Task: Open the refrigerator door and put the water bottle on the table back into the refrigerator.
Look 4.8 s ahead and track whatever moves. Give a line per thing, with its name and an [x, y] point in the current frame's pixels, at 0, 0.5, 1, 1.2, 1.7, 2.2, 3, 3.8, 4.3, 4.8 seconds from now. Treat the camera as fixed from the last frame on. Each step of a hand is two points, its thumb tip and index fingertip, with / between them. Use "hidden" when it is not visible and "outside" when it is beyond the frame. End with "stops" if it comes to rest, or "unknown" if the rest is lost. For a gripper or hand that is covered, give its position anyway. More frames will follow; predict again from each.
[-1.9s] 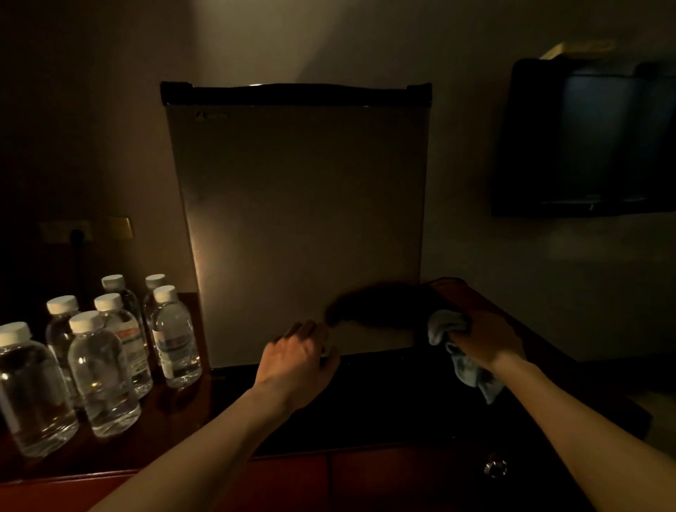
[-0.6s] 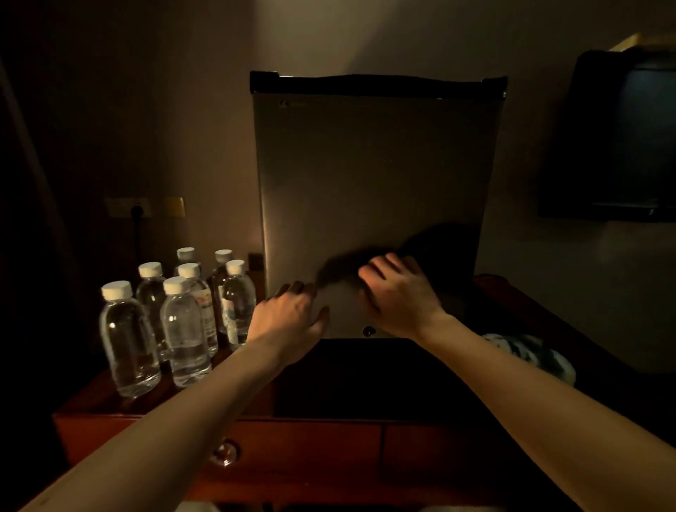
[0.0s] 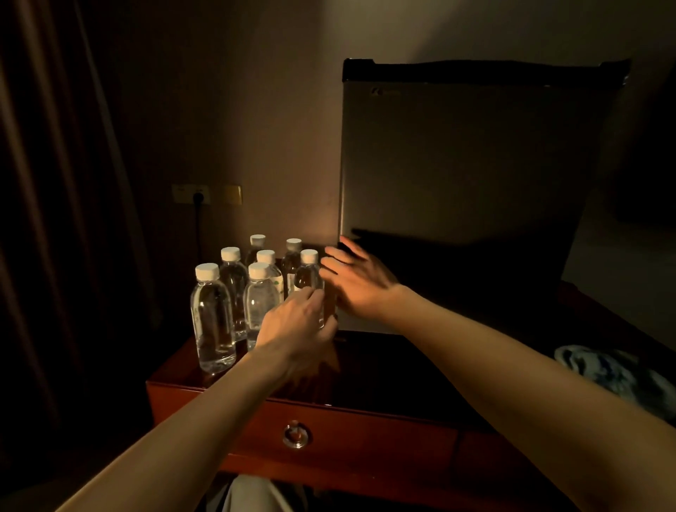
mini refrigerator door: [465, 201] [465, 201] [461, 199] [462, 199] [484, 216] [571, 252] outside outside outside outside
left hand: [336, 313]/[326, 307] [322, 318]/[312, 306] [309, 318]/[303, 313] [307, 315]/[300, 309] [330, 307]/[321, 305] [452, 319]/[457, 307] outside [643, 408]/[628, 391] [622, 391]/[610, 370] [559, 357]/[542, 345]
right hand: [329, 292]/[320, 271] [344, 295]/[338, 272] [341, 293]/[326, 269] [323, 270]/[317, 271] [331, 359]/[333, 341] [433, 393]/[445, 385] outside outside outside [646, 375]/[668, 332]

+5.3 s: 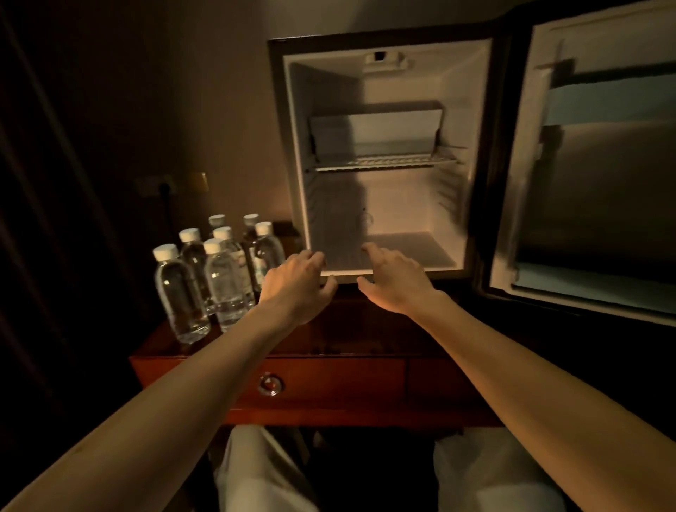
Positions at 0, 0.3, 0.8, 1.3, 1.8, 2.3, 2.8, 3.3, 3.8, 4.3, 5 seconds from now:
clear water bottle with white cap: [225, 285] [225, 285] [225, 285] [239, 286] [357, 246] [363, 212] [350, 210] [340, 210] stops
left hand: [335, 272]/[324, 266] [280, 280]/[271, 274] [223, 303]/[214, 295] [244, 308]/[223, 287] [357, 273]/[341, 259] [367, 246]/[358, 232] [364, 254]/[357, 240] [370, 255]/[363, 240] [361, 255]/[356, 239] [316, 275]/[305, 266] [193, 302]/[160, 291]
right hand: [358, 276]/[363, 247] [293, 276]/[302, 254] [211, 290]/[231, 253] [224, 291]/[245, 260] [344, 250]/[362, 226] [351, 221]/[367, 202] [340, 219]/[354, 201] [335, 219]/[346, 202] [354, 248]/[356, 227] [329, 266]/[333, 244] [254, 266]/[280, 240]

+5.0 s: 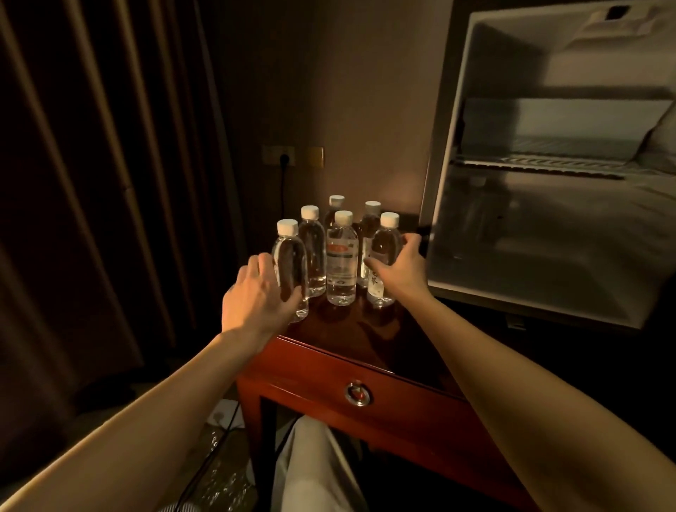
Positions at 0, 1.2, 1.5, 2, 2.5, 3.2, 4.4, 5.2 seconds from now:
water bottle with white and blue label: [384, 261] [523, 251] [538, 230] [505, 211] stops
clear water bottle with white cap: [290, 269] [455, 253] [490, 239] [480, 226] [487, 236] [487, 229] [479, 211] [479, 211]
left hand: [301, 286]/[274, 266] [476, 264]/[452, 219] [510, 248]/[479, 209] [498, 235]/[470, 207] [506, 244]/[479, 214] [491, 245]/[474, 200] [423, 274]/[411, 256] [310, 274]/[295, 259]
right hand: [366, 260]/[399, 237] [497, 241]/[531, 216] [516, 224]/[544, 206] [486, 208]/[501, 196] [503, 235]/[506, 229] [492, 235]/[489, 230] [445, 284]/[442, 265] [320, 263]/[349, 239]

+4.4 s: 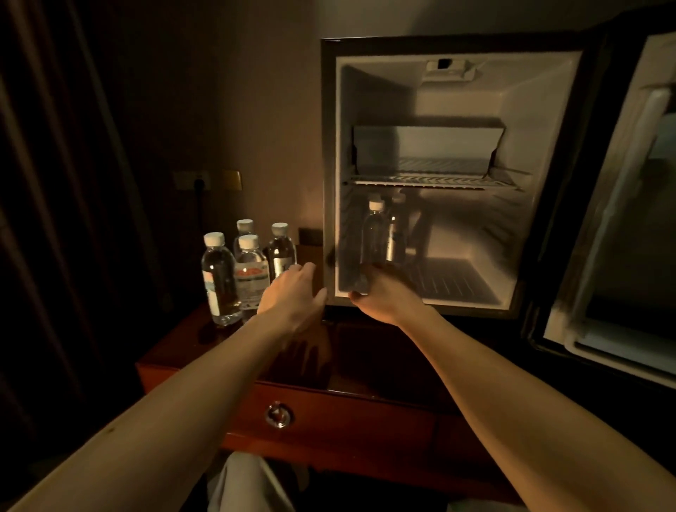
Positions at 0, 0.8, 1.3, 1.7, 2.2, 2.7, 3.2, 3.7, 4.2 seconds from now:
water bottle with orange and white label: [251, 278] [251, 278] [262, 283] [293, 280] [377, 263] [406, 242] [399, 234] [398, 228] [398, 228]
clear water bottle with white cap: [220, 280] [220, 280] [219, 277] [229, 279] [318, 270] [362, 256] [368, 255] [369, 249] [379, 248]
left hand: [328, 287]/[318, 272] [219, 301]/[203, 288] [235, 290]/[199, 263] [248, 279]/[221, 263] [338, 276]/[314, 247] [378, 260]/[352, 233] [385, 259]/[358, 232] [386, 252]/[362, 229] [388, 248]/[373, 233]
right hand: [350, 294]/[346, 277] [229, 289]/[259, 262] [246, 294]/[269, 267] [282, 292]/[299, 262] [355, 262]/[385, 240] [391, 244]/[409, 235] [388, 241]/[402, 225] [386, 244]/[413, 227] [373, 276]/[385, 263]

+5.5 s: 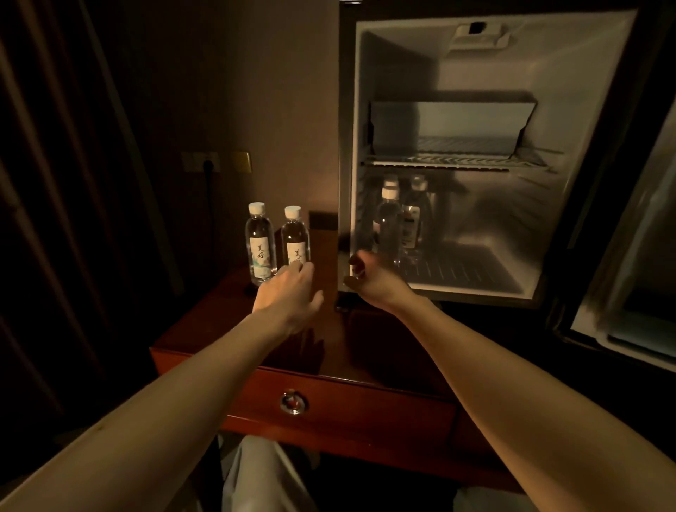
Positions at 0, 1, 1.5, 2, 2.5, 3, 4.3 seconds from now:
water bottle with calligraphy label: [295, 241] [296, 246] [297, 248] [328, 262] [430, 236] [419, 228] [412, 229]
water bottle with calligraphy label: [260, 244] [259, 240] [264, 246] [278, 256] [381, 247] [389, 244] [472, 236]
left hand: [325, 288]/[313, 270] [270, 270]/[238, 236] [280, 256]/[257, 242] [298, 270]/[276, 252] [397, 267]/[376, 239] [402, 263]/[383, 232] [484, 271]/[465, 257]
right hand: [340, 277]/[344, 263] [280, 259]/[303, 230] [286, 256]/[303, 228] [309, 266]/[336, 233] [412, 236]/[443, 218] [396, 233]/[427, 211] [459, 240]/[475, 239]

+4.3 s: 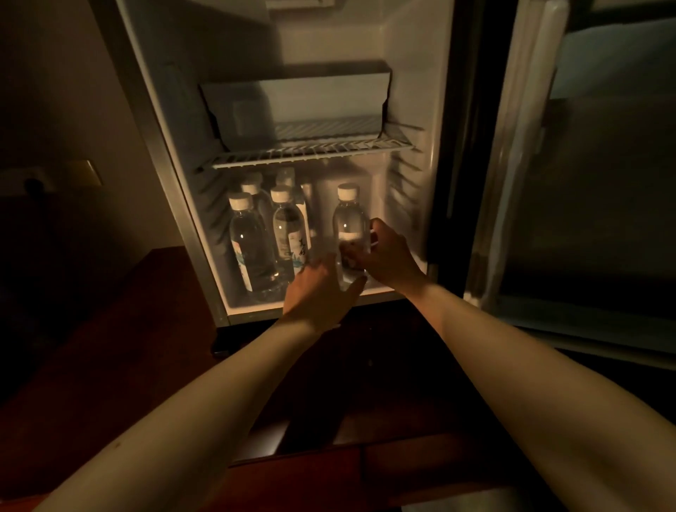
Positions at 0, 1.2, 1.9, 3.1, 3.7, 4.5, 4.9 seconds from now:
mini refrigerator door: [581, 179] [581, 179] [581, 179] [581, 179] [581, 179] [581, 179] outside
water bottle with calligraphy label: [352, 234] [329, 221] stops
left hand: [368, 275]/[348, 260] [333, 304]/[318, 267] [324, 336]/[299, 304] [510, 351]/[479, 310] outside/[646, 335] outside outside
right hand: [338, 242]/[358, 236] [344, 274]/[351, 246] [354, 329]/[365, 310] [602, 325]/[616, 300] outside outside outside

